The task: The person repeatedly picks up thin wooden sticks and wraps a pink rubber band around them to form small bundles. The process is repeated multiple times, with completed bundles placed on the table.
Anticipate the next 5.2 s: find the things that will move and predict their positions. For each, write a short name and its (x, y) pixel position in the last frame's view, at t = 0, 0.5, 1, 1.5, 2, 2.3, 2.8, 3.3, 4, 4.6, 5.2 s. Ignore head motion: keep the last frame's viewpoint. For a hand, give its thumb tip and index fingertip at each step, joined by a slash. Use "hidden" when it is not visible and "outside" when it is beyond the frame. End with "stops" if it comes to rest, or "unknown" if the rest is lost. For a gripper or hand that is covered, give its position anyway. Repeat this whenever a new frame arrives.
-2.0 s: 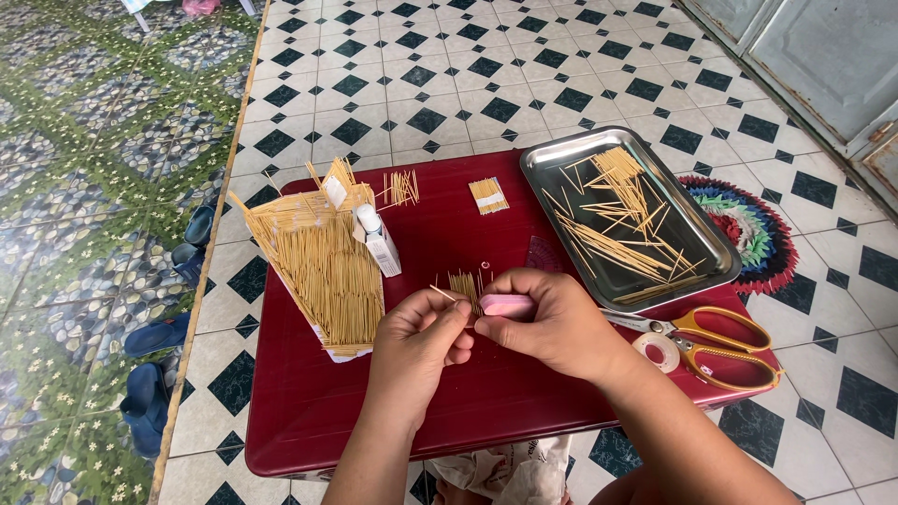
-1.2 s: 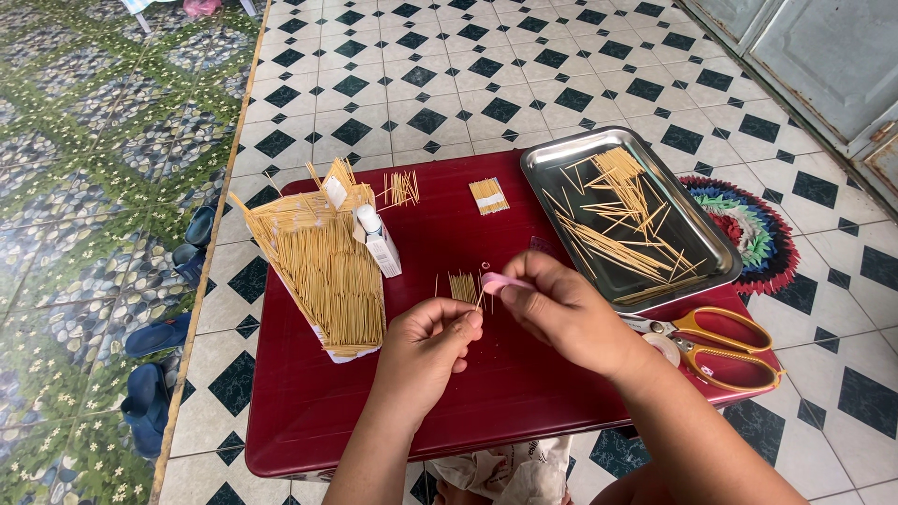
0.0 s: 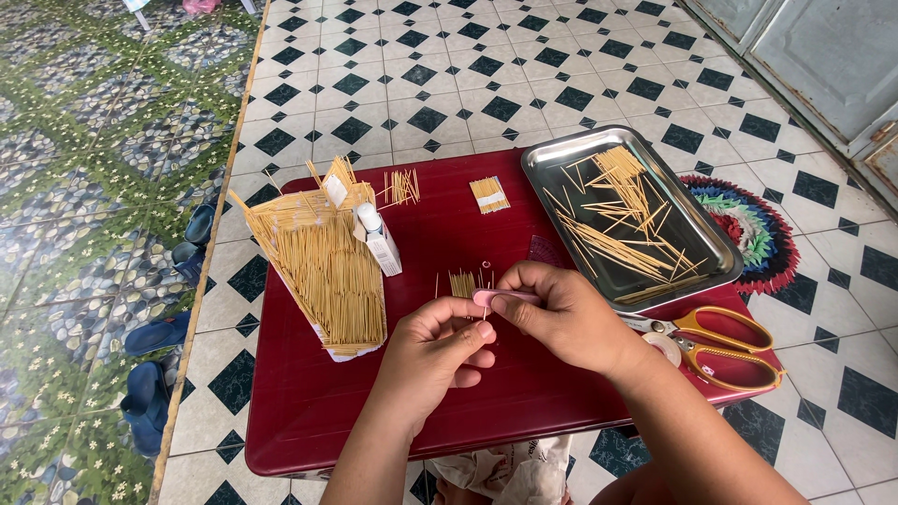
small pink tool: (502, 297) (511, 272) (492, 302) (507, 268) (510, 305) (506, 309) (505, 310) (504, 309) (493, 300) (514, 277) (642, 239)
thin wooden toothpick: (484, 318) (482, 302) (479, 316) (480, 305) (480, 312) (481, 315) (481, 317) (482, 315) (475, 299) hidden hidden
left hand: (488, 327)/(492, 311) (483, 322)/(488, 319) (480, 323)/(489, 319) (480, 322)/(490, 322) (486, 320)/(490, 327) (485, 319)/(489, 327) (487, 321)/(491, 330) (486, 321)/(491, 329) (445, 297)/(455, 292) stops
right hand: (494, 300)/(495, 311) (505, 278)/(517, 293) (497, 305)/(500, 319) (504, 276)/(511, 290) (477, 351)/(471, 282) (473, 358)/(466, 277) (476, 354)/(469, 287) (475, 357)/(468, 282) (481, 333)/(478, 276) (498, 290)/(500, 255) (632, 230)/(648, 260)

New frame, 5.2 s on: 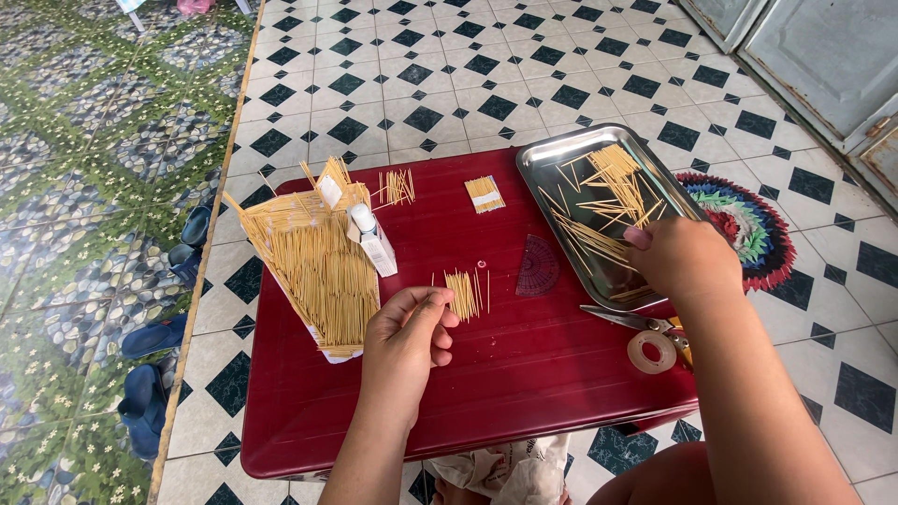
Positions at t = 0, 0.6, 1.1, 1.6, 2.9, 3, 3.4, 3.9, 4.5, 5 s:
small pink tool: (637, 237) (634, 236) (634, 239) (634, 240) (512, 288) (507, 294) (502, 304) (499, 314) stops
thin wooden toothpick: hidden hidden hidden hidden (473, 299) (472, 303) (459, 316) (465, 323) stops
left hand: (441, 294)/(453, 297) (441, 294)/(455, 297) (443, 295)/(457, 298) (443, 295)/(457, 298) (465, 302)/(474, 298) (466, 303)/(473, 301) (457, 298)/(465, 302) (467, 305)/(471, 311) (466, 311)/(473, 318) (468, 311)/(476, 322)
right hand: (627, 228)/(643, 257) (623, 229)/(646, 261) (624, 232)/(648, 262) (622, 241)/(646, 265) (482, 303)/(490, 318) (472, 305)/(481, 326) (464, 344)/(465, 274) (477, 352)/(457, 281) (477, 350)/(462, 281) (482, 352)/(467, 283)

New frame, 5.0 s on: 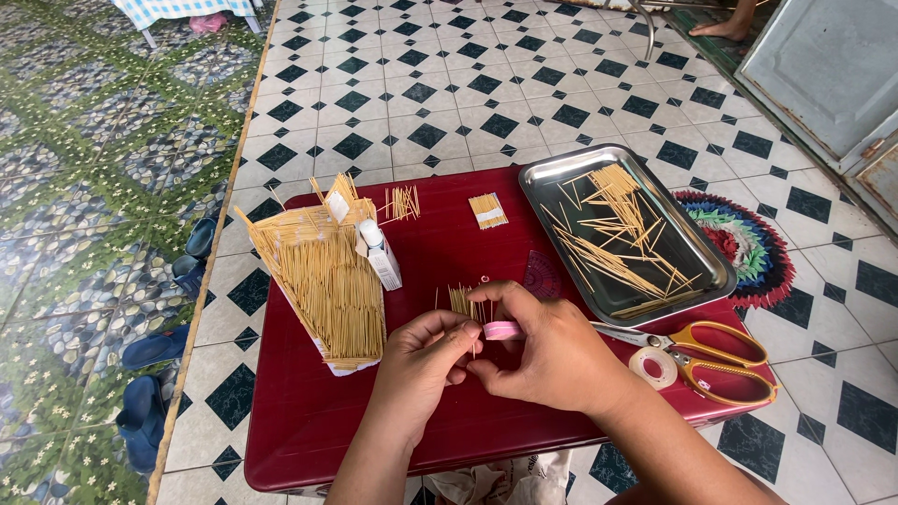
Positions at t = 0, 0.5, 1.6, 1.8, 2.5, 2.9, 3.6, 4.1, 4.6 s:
small pink tool: (501, 330) (501, 331) (491, 311) (505, 288) (504, 288) (493, 308) (514, 313) (518, 308) (487, 311)
thin wooden toothpick: (473, 337) (474, 338) (475, 325) (478, 311) (478, 314) (478, 325) (462, 319) (484, 327) (476, 326)
right hand: (486, 367)/(473, 299) (485, 368)/(472, 300) (490, 321)/(488, 329) (503, 298)/(504, 306) (502, 294)/(507, 308) (493, 319)/(491, 327) (486, 326)/(490, 330) (494, 318)/(495, 318) (493, 316)/(488, 322)

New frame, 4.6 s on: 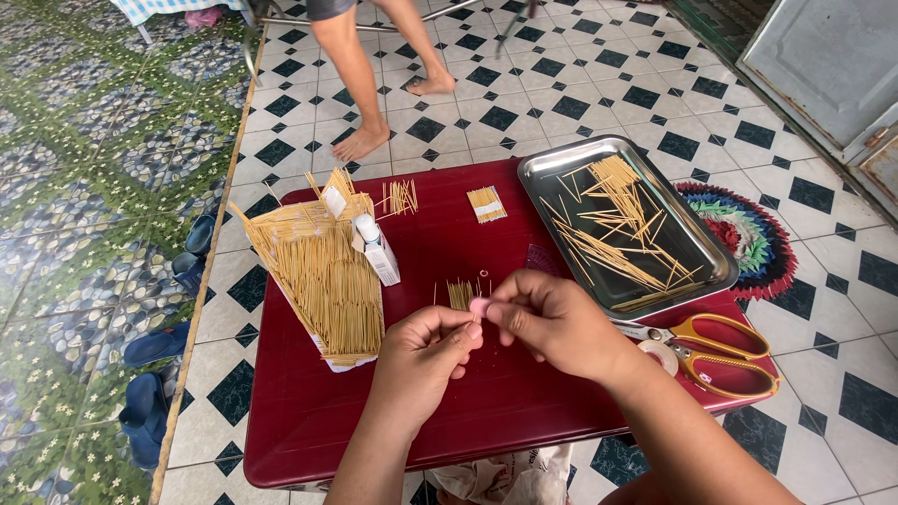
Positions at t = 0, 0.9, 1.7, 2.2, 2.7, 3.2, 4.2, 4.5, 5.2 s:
small pink tool: (485, 306) (492, 302) (509, 308) (496, 305) (483, 303) (484, 300) (660, 247) (656, 250) (641, 252)
thin wooden toothpick: (474, 321) (476, 317) (472, 318) (474, 308) (465, 302) hidden hidden hidden hidden
left hand: (476, 329)/(480, 324) (474, 328)/(488, 325) (472, 330)/(485, 327) (454, 316)/(461, 320) (453, 324)/(462, 334) (460, 341)/(468, 317) stops
right hand: (491, 311)/(487, 317) (495, 308)/(495, 315) (488, 349)/(481, 292) (479, 339)/(477, 283) (464, 328)/(464, 280) (462, 336)/(467, 283) (641, 266)/(665, 276) (638, 254)/(664, 276) (629, 249)/(656, 273)

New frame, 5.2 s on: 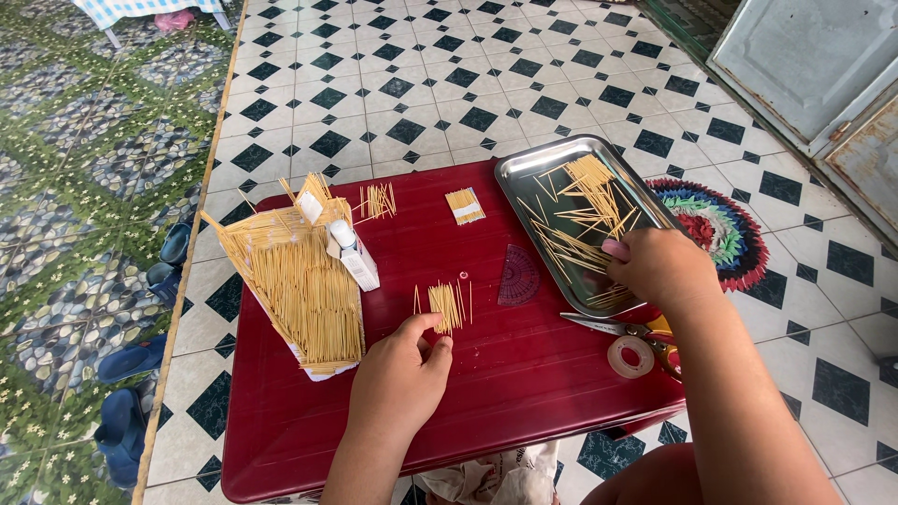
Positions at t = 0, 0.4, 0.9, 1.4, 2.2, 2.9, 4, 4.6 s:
small pink tool: (616, 248) (620, 246) (621, 254) (615, 256) (615, 257) (619, 247) (494, 297) (496, 294)
left hand: (444, 341)/(442, 321) (444, 341)/(442, 322) (444, 341)/(442, 323) (445, 342)/(444, 325) (445, 344)/(445, 329) (446, 343)/(445, 328) (459, 333)/(465, 337) (466, 330)/(465, 334)
right hand: (604, 246)/(631, 269) (609, 248)/(633, 268) (606, 255)/(630, 273) (598, 253)/(629, 279) (603, 263)/(629, 281) (607, 248)/(635, 274) (456, 312)/(464, 321) (461, 308)/(471, 318)

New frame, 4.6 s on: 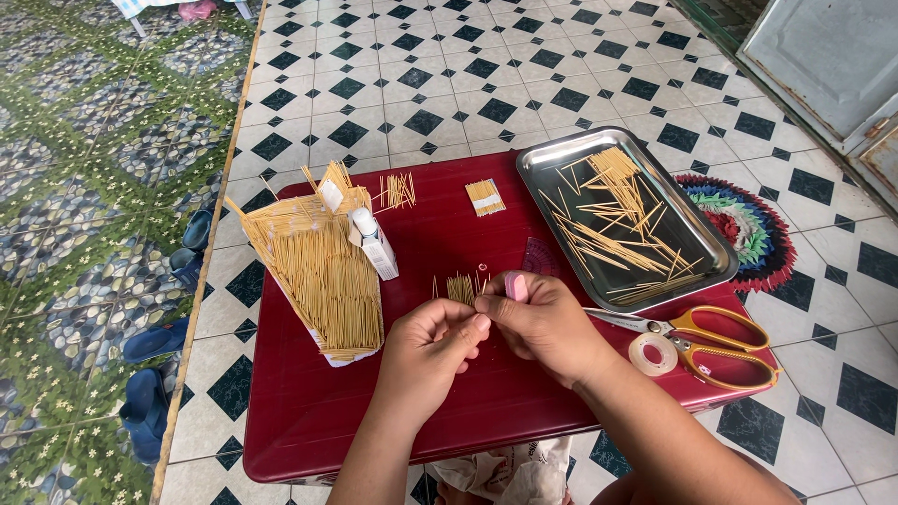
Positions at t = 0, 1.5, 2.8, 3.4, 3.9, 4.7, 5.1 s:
small pink tool: (516, 286) (502, 316) (490, 304) (502, 286) (496, 295) (503, 289) (496, 306)
left hand: (485, 322)/(484, 326) (470, 319)/(476, 322) (473, 306)/(481, 322) (474, 314)/(480, 322) (476, 322)/(478, 322) stops
right hand: (480, 300)/(490, 310) (477, 353)/(471, 286) (487, 313)/(479, 312) (492, 288)/(506, 299) (482, 300)/(494, 309) (492, 295)/(504, 301) (480, 311)/(489, 319)

